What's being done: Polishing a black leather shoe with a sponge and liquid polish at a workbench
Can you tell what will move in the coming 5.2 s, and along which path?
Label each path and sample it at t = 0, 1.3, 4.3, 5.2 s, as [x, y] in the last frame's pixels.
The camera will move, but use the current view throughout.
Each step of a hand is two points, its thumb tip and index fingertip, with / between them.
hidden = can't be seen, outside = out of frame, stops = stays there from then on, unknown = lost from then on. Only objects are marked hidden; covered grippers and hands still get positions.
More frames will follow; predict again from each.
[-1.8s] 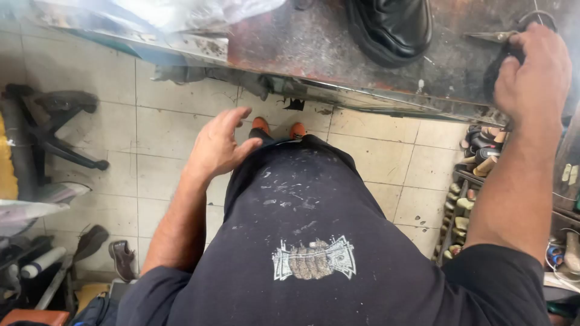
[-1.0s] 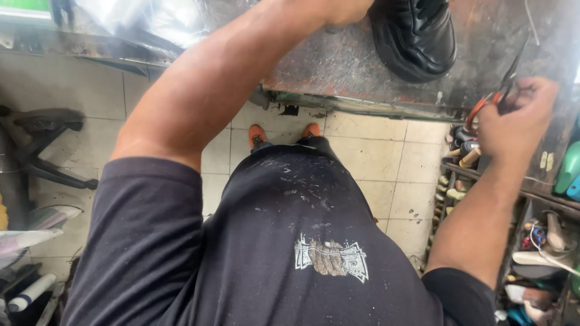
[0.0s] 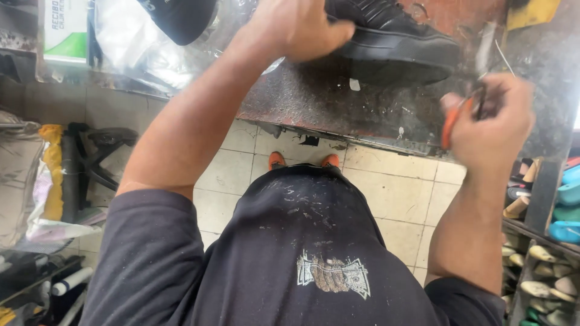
orange-handled scissors: [474, 95] [386, 27] [456, 173] [448, 212]
black leather shoe: hidden [363, 56] outside outside
black leather shoe: [181, 18] hidden [143, 5] [375, 97]
right hand: [450, 96]/[476, 85] [403, 25]/[402, 18] [438, 174]/[457, 162] [435, 211]/[448, 205]

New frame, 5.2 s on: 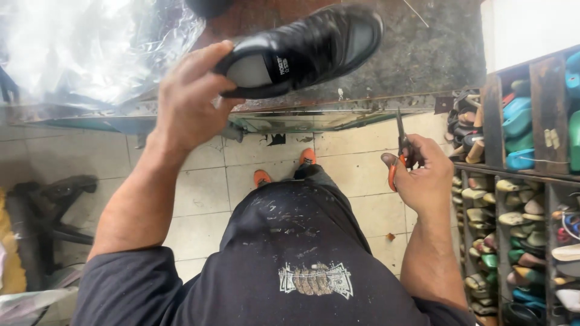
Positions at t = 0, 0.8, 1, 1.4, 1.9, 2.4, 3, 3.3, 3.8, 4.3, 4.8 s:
orange-handled scissors: [401, 152] [413, 137] [412, 134] [419, 55] [385, 92] [340, 137] [345, 134] [356, 130] [379, 116] [378, 119] [383, 121]
black leather shoe: [299, 54] [304, 87] [304, 87] [305, 88] [301, 99] [284, 124] [289, 130] [296, 123] [317, 106] [331, 106] [324, 116]
left hand: [240, 85]/[230, 84] [251, 128]/[257, 130] [252, 131]/[256, 133] [267, 155]/[249, 152] [276, 117]/[257, 120] [253, 122]/[243, 123] [276, 125]/[240, 108] [289, 123]/[248, 106] [316, 112]/[272, 99] [330, 112]/[285, 96] [319, 118]/[273, 103]
right hand: [390, 155]/[400, 145] [400, 143]/[413, 131] [399, 140]/[411, 128] [404, 61]/[411, 43] [369, 106]/[377, 85] [330, 149]/[333, 134] [335, 145]/[335, 131] [345, 144]/[349, 129] [365, 131]/[370, 112] [362, 133]/[374, 113] [370, 133]/[376, 116]

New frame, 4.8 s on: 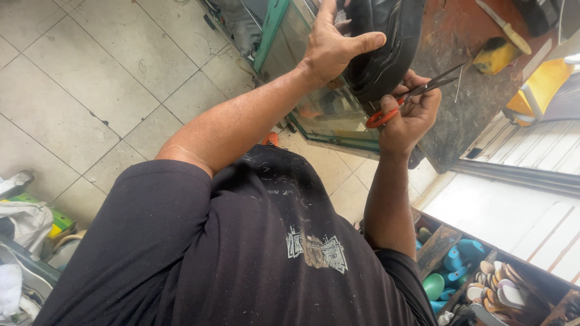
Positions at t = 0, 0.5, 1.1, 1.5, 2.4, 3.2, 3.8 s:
orange-handled scissors: [410, 94] [395, 48] [254, 24] [185, 69] [150, 174] [149, 171] [153, 169]
black leather shoe: [385, 41] [322, 14] [182, 46] [128, 101] [126, 200] [120, 200] [125, 196]
left hand: [380, 38]/outside [319, 13]/[289, 7] [176, 45]/[155, 51] [122, 100]/[97, 112] [123, 206]/[116, 202] [118, 213]/[110, 200] [118, 209]/[114, 198]
right hand: [389, 97]/[412, 84] [371, 59]/[388, 37] [248, 49]/[245, 24] [189, 89]/[176, 69] [152, 188]/[146, 176] [157, 189]/[146, 176] [158, 184]/[148, 171]

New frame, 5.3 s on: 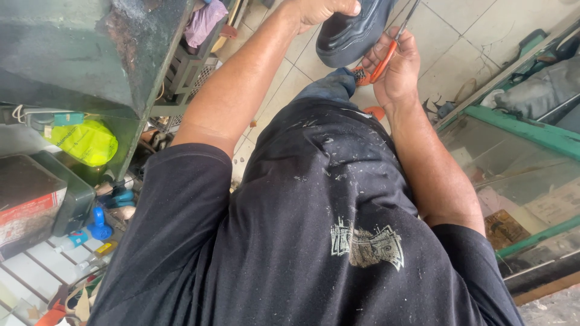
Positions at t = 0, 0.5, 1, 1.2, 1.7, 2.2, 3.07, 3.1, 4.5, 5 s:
orange-handled scissors: [394, 42] [415, 34] [505, 35] [575, 118] outside outside outside outside outside outside
black leather shoe: [355, 25] [375, 19] outside [558, 32] outside outside [549, 297] [551, 298] [577, 319] outside
left hand: [358, 11]/[352, 7] outside outside [556, 16]/outside [500, 289]/[563, 287] outside outside outside outside outside
right hand: [378, 43]/[392, 36] [400, 37]/[411, 27] [485, 36]/[517, 18] [549, 107]/outside outside outside outside outside outside outside

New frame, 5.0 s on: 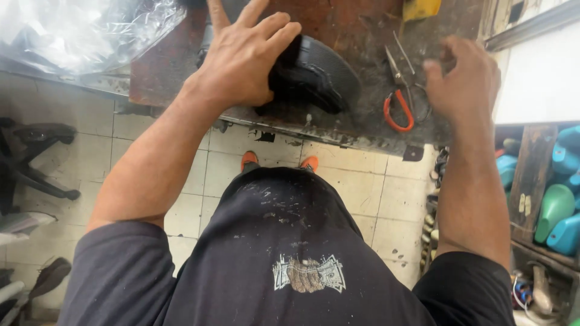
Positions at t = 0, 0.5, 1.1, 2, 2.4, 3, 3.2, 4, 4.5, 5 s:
black leather shoe: [290, 65] [270, 61] [270, 61] hidden hidden hidden [296, 70] [275, 69] stops
bottle of black liquid polish: hidden hidden hidden hidden outside outside [537, 134] [370, 79] [376, 81] [380, 81]
green bottle cap: hidden hidden hidden hidden hidden hidden outside [382, 63] [382, 64] [390, 70]
left hand: [265, 83]/[296, 24] [246, 142]/[214, 101] [257, 179]/[258, 150] [32, 287]/[49, 274] [132, 258]/[146, 223] [375, 54]/[331, 49] [336, 87]/[302, 92] [382, 81]/[356, 66] [387, 85]/[373, 71] [389, 82]/[373, 74]
right hand: [429, 61]/[438, 54] [408, 7]/outside [439, 8]/outside unknown

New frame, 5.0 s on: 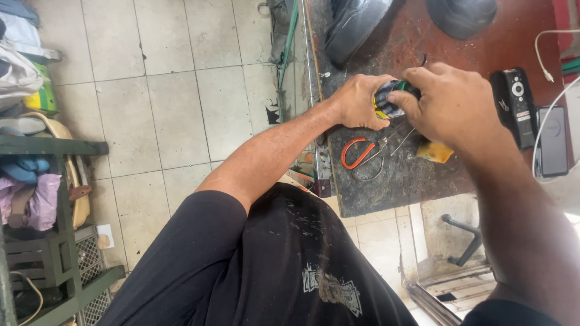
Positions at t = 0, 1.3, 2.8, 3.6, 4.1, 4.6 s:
bottle of black liquid polish: [388, 100] [386, 99] hidden [404, 104] stops
green bottle cap: [407, 90] [413, 89] [408, 135] stops
right hand: [393, 103]/[401, 80] [405, 105]/[408, 82] [395, 140]/[424, 137] [397, 141]/[426, 139] stops

